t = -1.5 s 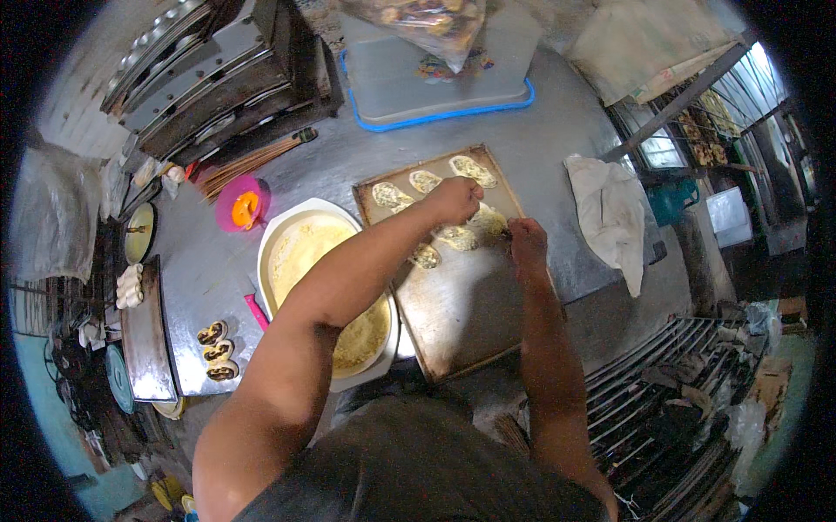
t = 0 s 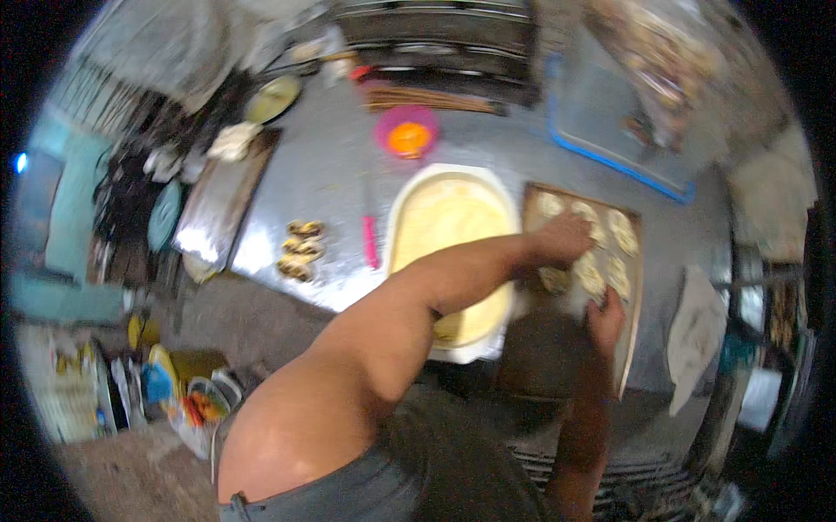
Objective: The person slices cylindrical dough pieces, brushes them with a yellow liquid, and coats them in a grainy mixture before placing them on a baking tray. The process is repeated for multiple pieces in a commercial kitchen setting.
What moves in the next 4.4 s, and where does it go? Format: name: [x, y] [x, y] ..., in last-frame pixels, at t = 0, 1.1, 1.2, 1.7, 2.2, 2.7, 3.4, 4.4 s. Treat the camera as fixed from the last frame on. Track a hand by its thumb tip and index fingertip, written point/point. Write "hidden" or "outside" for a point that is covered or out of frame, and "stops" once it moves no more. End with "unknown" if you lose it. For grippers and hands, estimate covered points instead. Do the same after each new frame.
twisted dough slice with dark filling: [304, 228] [372, 210] [417, 222] [470, 276] [460, 285] [531, 320] stops
twisted dough slice with dark filling: [302, 248] [302, 248] [302, 248] [302, 248] [302, 248] [302, 248] [302, 248] [431, 259]
left hand: [572, 254]/[578, 245] [373, 215]/[380, 207] [414, 229]/[423, 220] [457, 286]/[467, 273] [438, 292]/[450, 286] [531, 298]/[531, 294] [380, 219]/[381, 213] [423, 262]/[434, 239]
right hand: [593, 302]/[604, 282] [481, 319]/[492, 302] [500, 328]/[511, 313] [492, 285]/[490, 267] [469, 303]/[471, 292] [540, 325]/[539, 322] [546, 325]/[550, 319] [503, 327]/[509, 318]

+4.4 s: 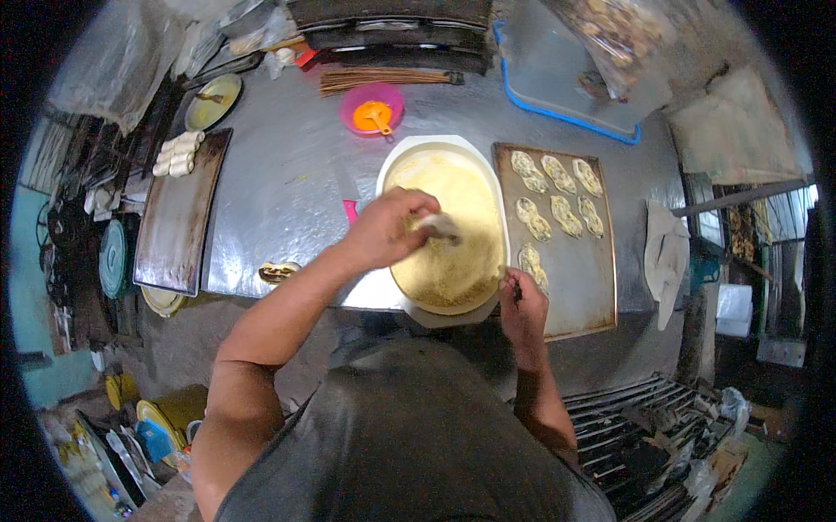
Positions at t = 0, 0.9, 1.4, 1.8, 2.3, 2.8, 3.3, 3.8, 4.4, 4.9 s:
twisted dough slice with dark filling: [439, 228] [446, 251] [499, 255] [554, 269] [564, 266] stops
twisted dough slice with dark filling: [278, 273] [278, 273] [278, 273] [278, 273] [278, 273] [278, 272] [455, 271] [456, 259] [451, 271] [592, 266]
left hand: [426, 233]/[434, 209] [426, 253]/[430, 246] [478, 247]/[485, 240] [553, 238]/[547, 234] [424, 218]/[421, 212] [278, 281]/[281, 249] [448, 257]/[445, 233] [436, 263]/[444, 249] [427, 270]/[432, 264] [581, 248]/[573, 243]
right hand: [505, 280]/[508, 271] [463, 273]/[459, 258] [516, 264]/[516, 259] [569, 277]/[570, 283] [530, 261]/[530, 255] [383, 274]/[379, 260] [493, 277]/[495, 264] [467, 277]/[465, 266] [456, 282]/[458, 276] [592, 271]/[588, 269]

